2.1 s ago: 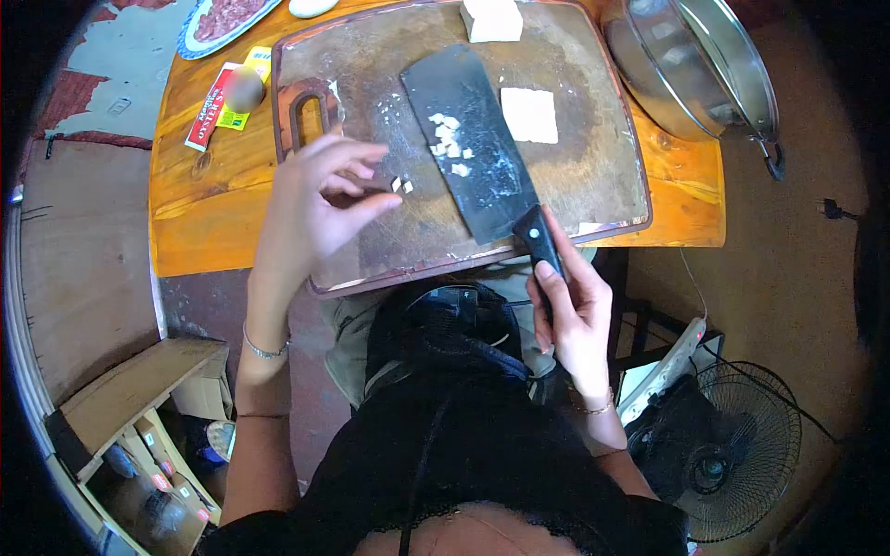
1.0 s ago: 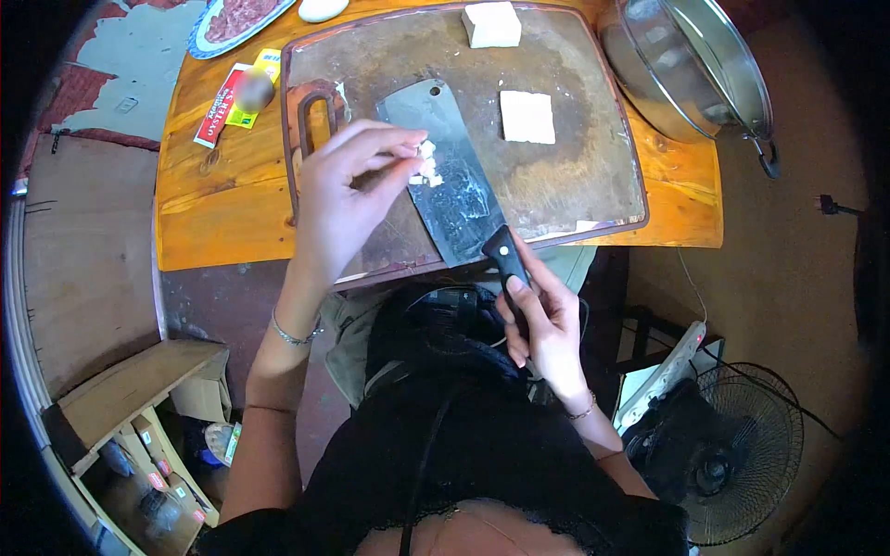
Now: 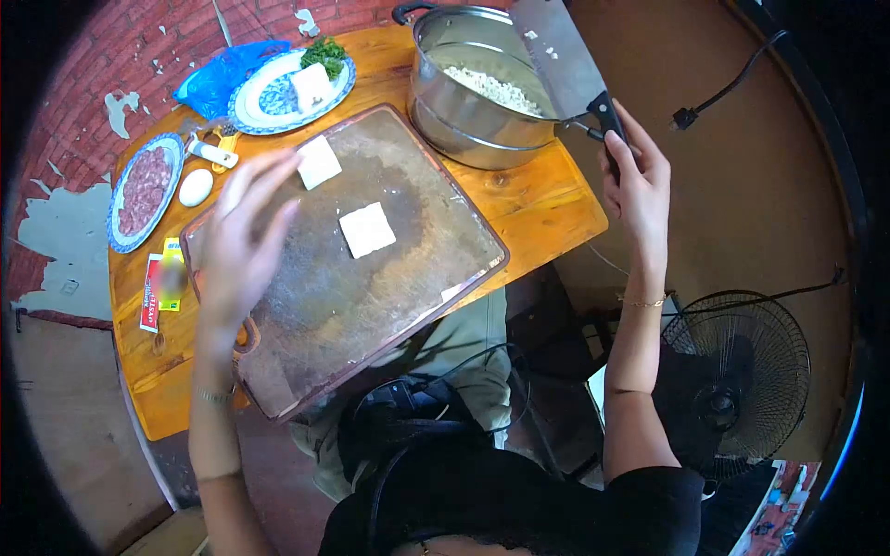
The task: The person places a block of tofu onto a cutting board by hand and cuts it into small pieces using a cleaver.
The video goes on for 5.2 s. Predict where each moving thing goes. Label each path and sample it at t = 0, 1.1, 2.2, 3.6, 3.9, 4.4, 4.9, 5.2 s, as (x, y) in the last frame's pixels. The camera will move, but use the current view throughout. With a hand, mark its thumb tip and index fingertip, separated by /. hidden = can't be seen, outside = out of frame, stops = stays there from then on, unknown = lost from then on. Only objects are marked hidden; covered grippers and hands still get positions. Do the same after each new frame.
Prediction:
cleaver with black handle: (567, 69) (584, 80) (556, 73) (537, 120) (463, 181) (427, 225) (445, 220) (423, 223)
flat slice of white tofu: (367, 229) (367, 229) (367, 229) (367, 229) (372, 228) (373, 228) (367, 232) (321, 239)
left hand: (290, 203)/(301, 157) (524, 75)/(539, 57) (397, 42)/(410, 10) (381, 243)/(387, 205) (372, 238)/(369, 198) (375, 222)/(359, 209) (363, 220)/(360, 211) (319, 231)/(319, 224)
right hand: (608, 139)/(610, 108) (626, 152)/(620, 122) (614, 156)/(623, 125) (567, 235)/(568, 198) (515, 279)/(519, 239) (494, 309)/(489, 272) (501, 302)/(502, 266) (483, 314)/(485, 275)

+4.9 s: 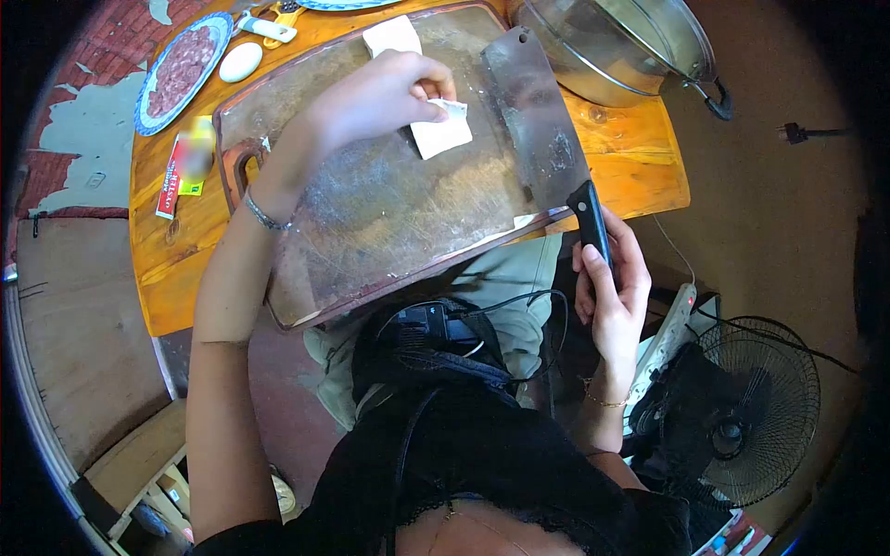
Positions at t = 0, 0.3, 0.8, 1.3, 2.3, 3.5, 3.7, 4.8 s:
cleaver with black handle: (542, 136) (516, 132) (430, 150) (402, 143) (406, 140) (394, 147) (384, 152) (368, 162)
flat slice of white tofu: (441, 129) (383, 127) (367, 133) (361, 135) (360, 136) (354, 141) (355, 140) (348, 146)
left hand: (441, 114)/(438, 103) (384, 116)/(386, 108) (361, 164)/(355, 129) (356, 172)/(353, 142) (352, 171)/(351, 143) (350, 170)/(349, 150) (350, 172)/(351, 150) (348, 178)/(348, 160)
right hand: (585, 250)/(593, 209) (563, 258)/(573, 213) (502, 265)/(497, 200) (477, 252)/(463, 187) (491, 238)/(468, 172) (474, 257)/(454, 187) (464, 254)/(441, 187) (451, 263)/(426, 195)

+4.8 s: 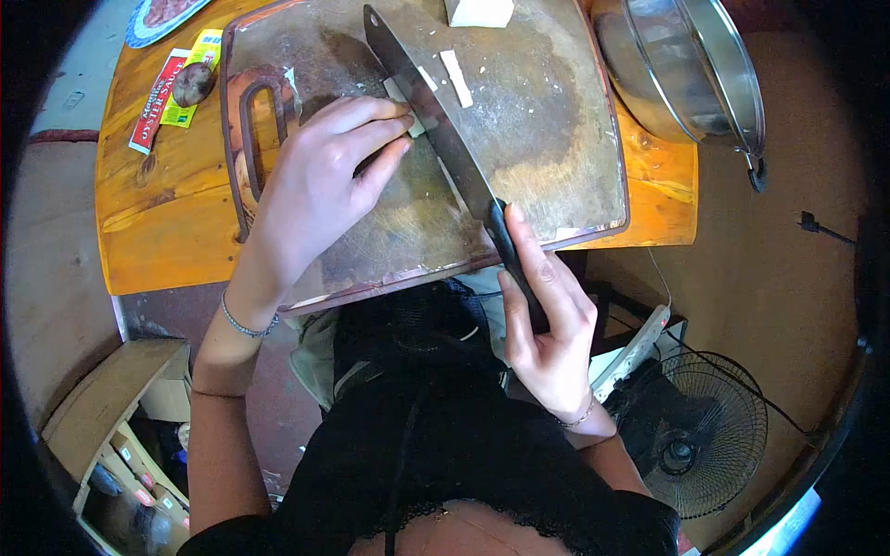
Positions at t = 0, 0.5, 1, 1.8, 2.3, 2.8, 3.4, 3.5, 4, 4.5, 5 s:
cleaver with black handle: (442, 136) (451, 133) (429, 148) (459, 164) (518, 168) (527, 181) (554, 171) (549, 168) (545, 134) (592, 128) (601, 145)
flat slice of white tofu: (410, 106) (406, 108) (427, 109) (473, 120) (506, 120) (506, 120) (478, 125) (476, 128) (535, 153) (456, 134) (504, 138)
left hand: (400, 144)/(404, 123) (398, 157)/(399, 132) (386, 153)/(387, 127) (460, 97)/(423, 85) (416, 18)/(431, 18) (426, 44)/(459, 43) (430, 113)/(444, 88) (428, 122)/(438, 96) (474, 130)/(525, 111) (424, 106)/(443, 80) (481, 137)/(484, 117)
right hand: (509, 275)/(517, 203) (514, 279)/(530, 204) (485, 264)/(480, 196) (513, 280)/(508, 223) (582, 307)/(584, 277) (600, 308)/(603, 276) (572, 309)/(594, 251) (572, 306)/(594, 243) (576, 282)/(593, 211) (604, 272)/(630, 209) (606, 280)/(636, 224)

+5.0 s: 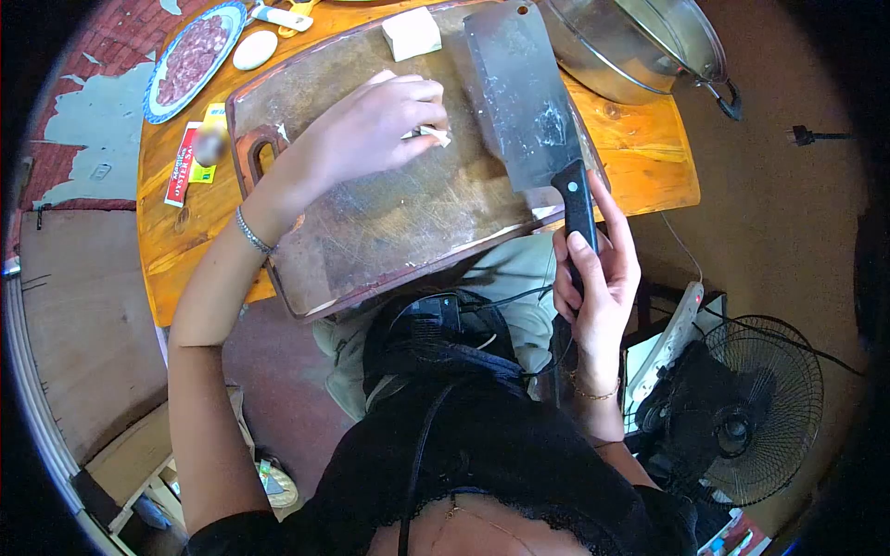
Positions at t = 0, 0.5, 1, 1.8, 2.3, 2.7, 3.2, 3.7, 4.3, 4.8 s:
cleaver with black handle: (528, 117) (527, 126) (521, 137) (457, 158) (429, 152) (418, 161) (416, 161) (411, 158) (407, 161) (404, 159)
flat slice of white tofu: (426, 135) (412, 130) (414, 129) (380, 137) (377, 139) (379, 143) (371, 148) (371, 145) (371, 147) (362, 148)
left hand: (434, 145)/(433, 128) (421, 117)/(436, 97) (431, 115)/(428, 102) (388, 152)/(393, 110) (380, 150)/(375, 124) (371, 152)/(369, 130) (367, 159)/(366, 135) (360, 163)/(364, 145) (361, 165)/(364, 147) (355, 164)/(353, 142)
right hand: (570, 238)/(593, 180) (567, 245)/(589, 188) (572, 264)/(585, 207) (518, 280)/(524, 224) (501, 277)/(502, 207) (491, 275)/(481, 211) (494, 276)/(481, 210) (491, 275)/(479, 208) (486, 277)/(473, 209) (484, 275)/(469, 206)

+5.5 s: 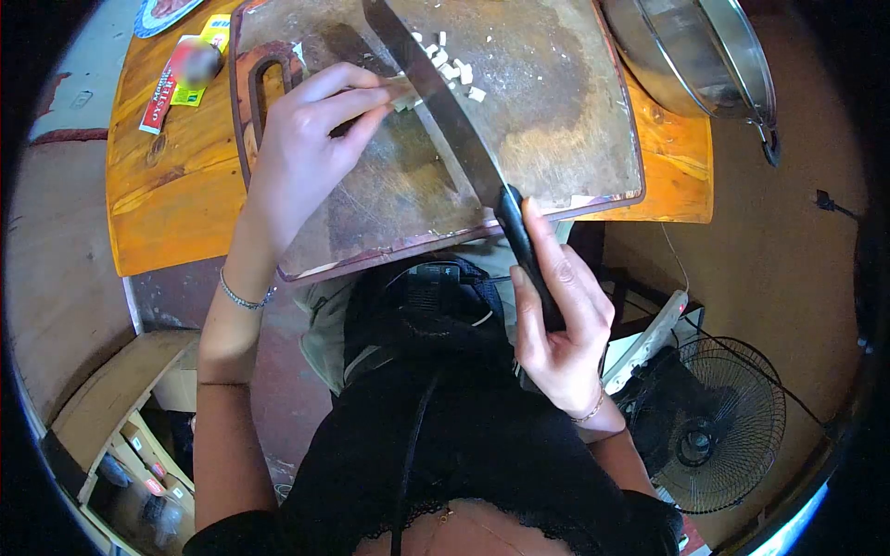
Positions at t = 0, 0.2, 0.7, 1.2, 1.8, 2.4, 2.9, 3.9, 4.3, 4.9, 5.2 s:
cleaver with black handle: (448, 120) (437, 111) (431, 114) (426, 121) (413, 119) (404, 117) (524, 87) (474, 103) (626, 64) (788, 62) hidden
flat slice of white tofu: (434, 75) (430, 74) (431, 70) (432, 71) (431, 73) (429, 73) (429, 75) (431, 76) outside (409, 91) (409, 91)
left hand: (380, 111)/(382, 93) (380, 108)/(385, 93) (377, 109)/(376, 97) (371, 113)/(373, 97) (368, 112)/(368, 101) (344, 111)/(341, 98) (389, 97)/(394, 64) (429, 67)/(455, 36) (360, 53)/(380, 15) (374, 74)/(392, 45) (359, 73)/(378, 32)
right hand: (521, 271)/(535, 198) (510, 258)/(518, 188) (504, 266)/(509, 194) (504, 272)/(510, 199) (491, 269)/(490, 198) (486, 258)/(484, 186) (574, 234)/(593, 173) (535, 220)/(535, 163) (699, 224)/(686, 160) (791, 149)/(809, 122) (811, 184)/(821, 159)

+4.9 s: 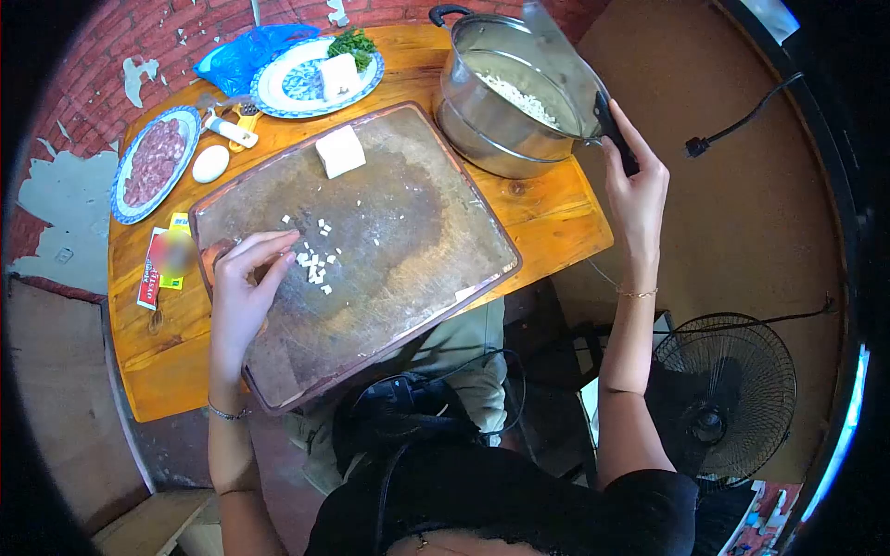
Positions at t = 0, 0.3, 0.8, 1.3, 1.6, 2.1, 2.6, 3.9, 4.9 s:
cleaver with black handle: (570, 72) (594, 67) (409, 210) (416, 232) (368, 262) (362, 272) (352, 287) (343, 269) (355, 287)
left hand: (288, 259)/(293, 236) (281, 259)/(284, 228) (298, 247)/(312, 210) (298, 278)/(295, 238) (301, 268)/(302, 237) (301, 262)/(302, 229) (318, 274)/(319, 246) (293, 270)/(290, 250) (276, 249)/(279, 233)
right hand: (608, 142)/(614, 105) (635, 156)/(641, 124) (499, 277)/(493, 235) (492, 293)/(487, 258) (439, 330)/(435, 292) (438, 331)/(429, 294) (420, 351)/(414, 313) (418, 333)/(411, 292) (437, 341)/(422, 309)

